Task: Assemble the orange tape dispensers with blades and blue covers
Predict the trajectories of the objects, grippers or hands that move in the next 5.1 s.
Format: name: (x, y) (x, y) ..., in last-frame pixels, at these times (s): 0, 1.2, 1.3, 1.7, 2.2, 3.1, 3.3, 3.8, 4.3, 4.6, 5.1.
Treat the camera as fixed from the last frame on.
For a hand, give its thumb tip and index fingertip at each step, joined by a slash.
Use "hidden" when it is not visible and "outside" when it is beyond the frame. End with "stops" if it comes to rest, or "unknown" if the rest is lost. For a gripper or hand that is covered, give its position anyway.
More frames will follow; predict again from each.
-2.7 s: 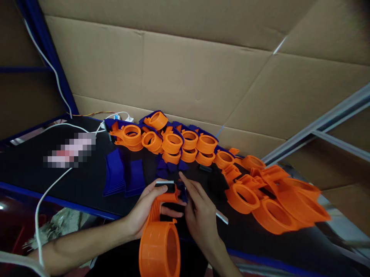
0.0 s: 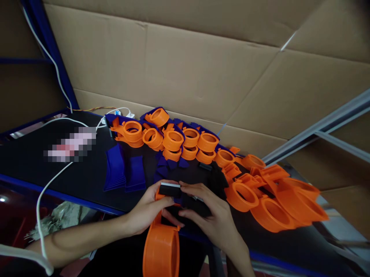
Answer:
orange tape dispenser: (161, 237) (172, 239) (170, 237) (183, 234) (165, 236) (164, 229) (169, 224) (171, 224) (172, 223) stops
small blue side cap: (178, 199) hidden hidden hidden (154, 195) (154, 190) (158, 185) (159, 183) stops
curved blue cover: (135, 172) (135, 172) (135, 172) (135, 172) (135, 172) (162, 150) (196, 170) (184, 197) (187, 201) (189, 203) (189, 205)
left hand: (178, 198)/(177, 184) (178, 213)/(179, 183) (179, 213)/(176, 181) (158, 184)/(189, 188) (158, 197)/(177, 200) (157, 183)/(180, 199) (155, 178)/(170, 174) (158, 175)/(187, 184) (160, 176)/(184, 177) stops
right hand: (182, 208)/(182, 189) (171, 264)/(176, 235) (170, 248)/(173, 239) (195, 232)/(181, 231) (167, 171)/(172, 181) (175, 150)/(172, 149) (205, 172)/(200, 164) (207, 221)/(194, 215) (203, 220)/(195, 213) (201, 217)/(197, 213) (203, 217)/(199, 213)

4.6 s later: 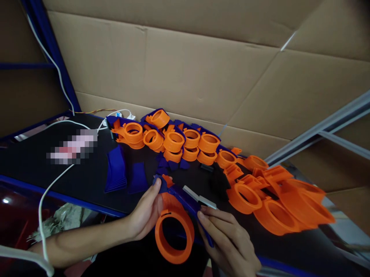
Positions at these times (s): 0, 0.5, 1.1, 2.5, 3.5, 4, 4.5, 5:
orange tape dispenser: (173, 224) (174, 224) (175, 224) (173, 217) (174, 230) (172, 231) (176, 230) (180, 218)
small blue side cap: (161, 184) (162, 184) (163, 184) hidden hidden hidden hidden (162, 194)
curved blue cover: (189, 205) (190, 207) (187, 204) (192, 228) (191, 239) (189, 240) (192, 238) (190, 208)
left hand: (162, 177)/(182, 177) (162, 178)/(182, 177) (162, 177)/(178, 175) (178, 250)/(179, 196) outside/(183, 205) outside/(184, 207) outside/(186, 203) (171, 197)/(173, 178)
right hand: (202, 219)/(198, 215) (204, 220)/(200, 215) (201, 221)/(192, 212) (190, 210)/(190, 209) (193, 220)/(191, 218) (192, 219)/(191, 217) (190, 213)/(190, 214) (196, 226)/(190, 200)

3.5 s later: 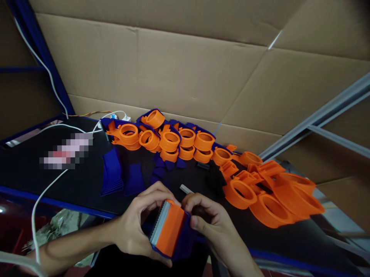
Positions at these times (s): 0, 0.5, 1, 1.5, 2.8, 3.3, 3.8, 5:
orange tape dispenser: (169, 229) (168, 230) (172, 229) (176, 217) (225, 148) stops
curved blue cover: (185, 237) (184, 238) (187, 235) (185, 206) (226, 138) stops
orange tape dispenser: (247, 158) (247, 158) (247, 158) (247, 158) (251, 159) (266, 136) (175, 223) (158, 228)
left hand: outside/(179, 204) outside/(180, 205) outside/(182, 202) (166, 197)/(168, 177) (184, 217)/(190, 219) (183, 217)/(190, 218) (166, 199)/(175, 181) (165, 187)/(173, 189)
right hand: (188, 218)/(188, 216) (188, 216)/(187, 215) (186, 211)/(186, 212) (192, 223)/(185, 199) (240, 144)/(242, 141) (255, 131)/(271, 125) (184, 232)/(179, 212) (189, 183)/(195, 188)

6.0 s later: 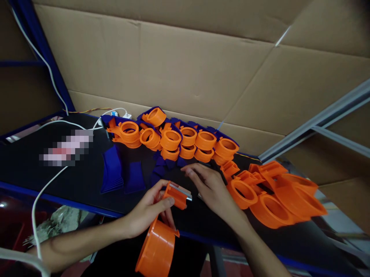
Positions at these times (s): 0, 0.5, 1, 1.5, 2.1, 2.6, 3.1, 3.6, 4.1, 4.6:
orange tape dispenser: (160, 235) (162, 232) (170, 229) (168, 232) (156, 228) (155, 228) (158, 226) stops
serrated metal blade: (180, 189) (176, 184) (172, 179) (169, 180) (163, 176) stops
small black plastic insert: hidden hidden (178, 185) (169, 186) (163, 182) stops
small blue side cap: hidden hidden hidden hidden hidden (187, 170) (185, 181) (178, 187) (177, 181) (174, 186)
left hand: (175, 197)/(177, 188) (171, 191)/(174, 184) (171, 189)/(172, 182) (172, 193)/(172, 184) (166, 185)/(165, 182) (166, 185)/(165, 181) (166, 183)/(164, 180) (163, 181)/(167, 179) (164, 181)/(164, 174) (168, 184)/(167, 180)
right hand: (187, 169)/(183, 170) (199, 172)/(191, 165) (185, 190)/(176, 183) (180, 194)/(174, 186) (187, 172)/(178, 163) (189, 173)/(183, 167) (187, 185)/(178, 175) (184, 191)/(174, 179) (179, 189)/(179, 168) (179, 192)/(174, 176)

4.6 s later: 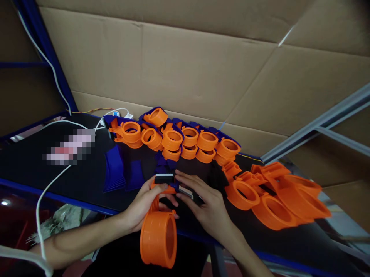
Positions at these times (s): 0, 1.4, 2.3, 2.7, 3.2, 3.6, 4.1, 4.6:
orange tape dispenser: (159, 225) (180, 236) hidden hidden (160, 229) (164, 211) (172, 217) (175, 212)
serrated metal blade: (164, 175) (170, 186) hidden hidden (169, 177) (159, 167) hidden hidden
small black plastic insert: (164, 180) (173, 192) hidden hidden hidden hidden hidden hidden
small blue side cap: (176, 186) (183, 195) hidden hidden hidden hidden (159, 179) (161, 182)
curved blue cover: (135, 175) (135, 175) (135, 175) (137, 172) (181, 151) (182, 189) (184, 188) (186, 197)
left hand: (169, 184)/(169, 181) (171, 205)/(176, 185) unknown
right hand: (181, 192)/(175, 176) (196, 249)/(191, 220) (154, 188)/(146, 177) (141, 186)/(135, 181) (193, 166)/(201, 146) (196, 205)/(195, 181) (187, 206)/(189, 182) (196, 222)/(193, 195)

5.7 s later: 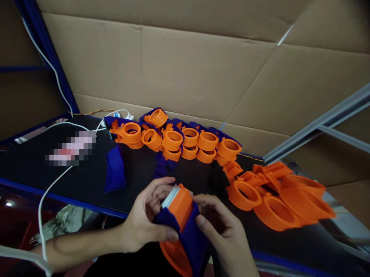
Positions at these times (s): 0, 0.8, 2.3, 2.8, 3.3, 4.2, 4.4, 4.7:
orange tape dispenser: (177, 226) (180, 244) (248, 161) stops
serrated metal blade: (170, 197) (170, 236) hidden hidden hidden hidden hidden hidden
curved blue cover: (194, 237) (199, 254) (252, 152) stops
orange tape dispenser: (299, 193) (299, 193) (299, 193) (299, 190) (179, 221) (159, 226) (160, 225) (164, 228)
serrated metal blade: hidden (186, 190) (186, 190) (186, 190) hidden hidden (191, 192) (203, 189)
left hand: (176, 230)/(173, 180) (176, 269)/(184, 211) (183, 210)/(192, 212) (184, 210)/(192, 214) (175, 197)/(183, 181) (168, 188)/(171, 185) (168, 187)/(171, 184) (174, 192)/(174, 185)
right hand: (197, 213)/(193, 203) (199, 224)/(197, 222) unknown

